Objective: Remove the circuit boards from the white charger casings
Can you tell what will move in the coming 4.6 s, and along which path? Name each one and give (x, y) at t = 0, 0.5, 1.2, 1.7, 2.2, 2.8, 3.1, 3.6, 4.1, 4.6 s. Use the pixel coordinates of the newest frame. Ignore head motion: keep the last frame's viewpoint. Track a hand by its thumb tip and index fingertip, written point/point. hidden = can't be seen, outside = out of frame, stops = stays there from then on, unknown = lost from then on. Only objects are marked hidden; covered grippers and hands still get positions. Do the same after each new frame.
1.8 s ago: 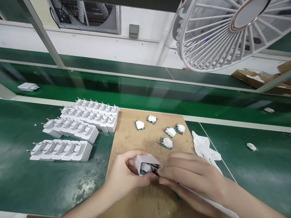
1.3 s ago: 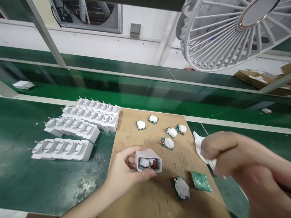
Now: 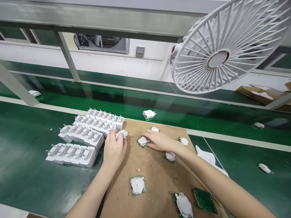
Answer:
white charger casing: (121, 134) (131, 147) (137, 149) (143, 156) stops
green circuit board with white putty: (143, 142) (145, 145) (157, 150) (159, 165) (157, 163) (156, 161) (157, 162) (157, 161) (156, 161) (151, 159)
thin metal tool with white taped handle: hidden (151, 149) (169, 158) (174, 195) (165, 192) (162, 190) (161, 190) (161, 189) (160, 188) (163, 188)
left hand: (123, 138)/(124, 138) (121, 136)/(117, 129) (130, 143)/(133, 139) (134, 147)/(135, 144) stops
right hand: (144, 142)/(141, 136) (147, 147)/(146, 141) (164, 157)/(157, 148) (170, 176)/(161, 160) (164, 174)/(160, 161) (163, 171)/(158, 158) (167, 171)/(160, 158) (163, 171)/(160, 160) (163, 171)/(159, 161) (159, 171)/(157, 154)

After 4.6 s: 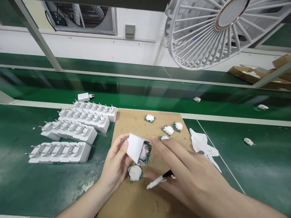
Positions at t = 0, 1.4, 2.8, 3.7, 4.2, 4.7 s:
white charger casing: (138, 149) (146, 166) (146, 170) (144, 166) (151, 124) (160, 103)
green circuit board with white putty: (145, 153) (147, 172) (148, 175) (146, 170) (152, 124) hidden
thin metal tool with white taped handle: (160, 179) (163, 178) (157, 174) (181, 179) (156, 109) (151, 94)
left hand: (130, 138)/(130, 134) (153, 179)/(149, 155) (153, 182)/(147, 159) (150, 176)/(147, 157) (132, 144)/(121, 125) (108, 128)/(106, 122)
right hand: (156, 161)/(153, 144) (191, 202)/(166, 182) (179, 190)/(162, 180) (226, 191)/(184, 181) (153, 126)/(154, 120) (152, 97)/(152, 93)

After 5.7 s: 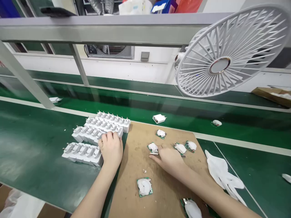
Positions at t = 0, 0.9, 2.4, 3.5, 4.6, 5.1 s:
white charger casing: (118, 131) (142, 152) (158, 190) (159, 192) stops
green circuit board with white putty: (153, 148) (166, 171) (177, 177) (171, 177) (167, 177) (167, 178)
thin metal tool with white taped handle: (155, 154) (173, 185) outside outside outside outside
left hand: (118, 137)/(116, 136) (135, 148)/(139, 146) (158, 167)/(155, 191) (158, 167)/(154, 194) (158, 168)/(156, 199) (158, 168)/(156, 198)
right hand: (152, 153)/(159, 150) (172, 177)/(166, 164) (191, 192)/(185, 192) (190, 187)/(183, 190) (187, 193)/(177, 188) (189, 195)/(176, 189)

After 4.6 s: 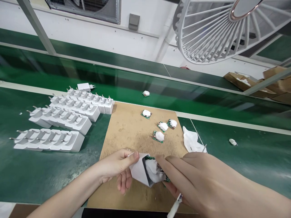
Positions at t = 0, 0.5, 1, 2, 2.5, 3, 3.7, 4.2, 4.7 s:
white charger casing: (141, 169) (142, 169) (141, 169) (141, 163) (131, 153) (132, 164) (141, 175) (141, 174) (139, 171)
green circuit board with white putty: (155, 170) (155, 170) (151, 167) (145, 162) (131, 154) (131, 163) (148, 178) (150, 177) (152, 175)
green circuit board with white putty: (146, 93) (146, 93) (146, 93) (146, 93) (116, 87) (130, 108) (142, 144) stops
thin metal tool with white taped handle: (176, 205) (176, 206) (174, 197) (171, 180) hidden hidden (169, 198) (177, 202) (188, 207)
left hand: (142, 149)/(138, 175) (142, 149)/(139, 175) (141, 150)/(138, 177) (133, 140)/(135, 172) (114, 135)/(128, 155) (118, 142)/(133, 163) (140, 155)/(137, 176) stops

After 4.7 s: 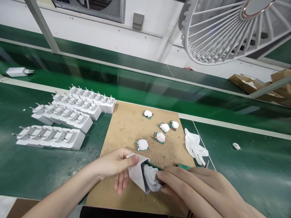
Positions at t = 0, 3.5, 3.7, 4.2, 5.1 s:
white charger casing: (139, 172) (138, 171) (138, 171) (139, 173) (141, 178)
green circuit board with white putty: (152, 177) hidden hidden hidden (146, 176)
thin metal tool with white taped handle: (190, 213) hidden hidden hidden (170, 198)

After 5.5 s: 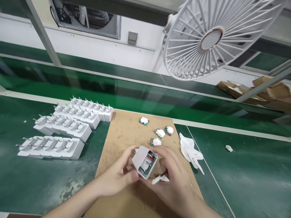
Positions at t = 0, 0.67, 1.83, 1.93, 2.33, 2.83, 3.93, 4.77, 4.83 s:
white charger casing: (145, 162) (140, 167) (133, 166) (131, 161) (141, 116) (129, 103) stops
white charger casing: (74, 148) (74, 148) (74, 148) (74, 148) (74, 148) (76, 149) (140, 156) (136, 154) (136, 155)
green circuit board with white putty: (148, 164) (144, 170) (139, 170) (137, 163) (142, 116) hidden hidden hidden hidden
green circuit board with white putty: (144, 121) (144, 121) (144, 121) (144, 121) (144, 121) (144, 120) (163, 171) (148, 164) (148, 164)
thin metal tool with white taped handle: (159, 179) (210, 184) (173, 182) hidden hidden hidden (195, 191) (160, 180) (160, 180)
left hand: (139, 168)/(144, 150) (145, 179)/(146, 158) (141, 179)/(143, 170) (139, 170)/(141, 160) (109, 154)/(101, 131) (80, 148)/(75, 144) (137, 144)/(134, 139) (135, 145)/(132, 140) (135, 145)/(132, 140)
right hand: (140, 167)/(149, 148) (197, 177)/(177, 172) (186, 183)/(169, 181) unknown

